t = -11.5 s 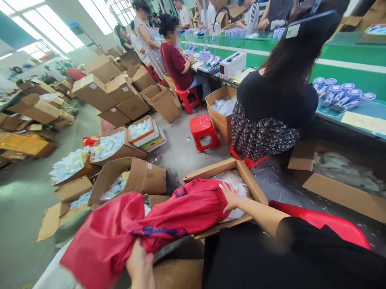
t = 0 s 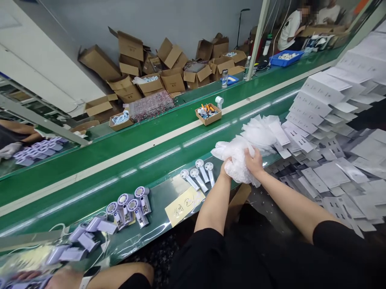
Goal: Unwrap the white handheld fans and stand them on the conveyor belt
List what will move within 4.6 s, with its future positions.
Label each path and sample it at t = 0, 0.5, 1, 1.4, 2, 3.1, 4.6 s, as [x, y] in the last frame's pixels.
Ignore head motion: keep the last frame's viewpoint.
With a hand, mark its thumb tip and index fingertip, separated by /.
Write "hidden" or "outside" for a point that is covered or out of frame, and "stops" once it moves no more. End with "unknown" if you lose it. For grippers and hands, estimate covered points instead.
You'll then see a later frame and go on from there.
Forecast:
white handheld fan: [189, 179] [189, 179] [186, 178] [209, 158] [259, 142] [257, 160] [265, 212]
right hand: [245, 149]/[246, 147] [237, 154]/[234, 153] [236, 149]/[230, 146] [238, 153]/[231, 152] [257, 138]/[254, 139] [248, 154]/[247, 154] [285, 217]/[282, 222]

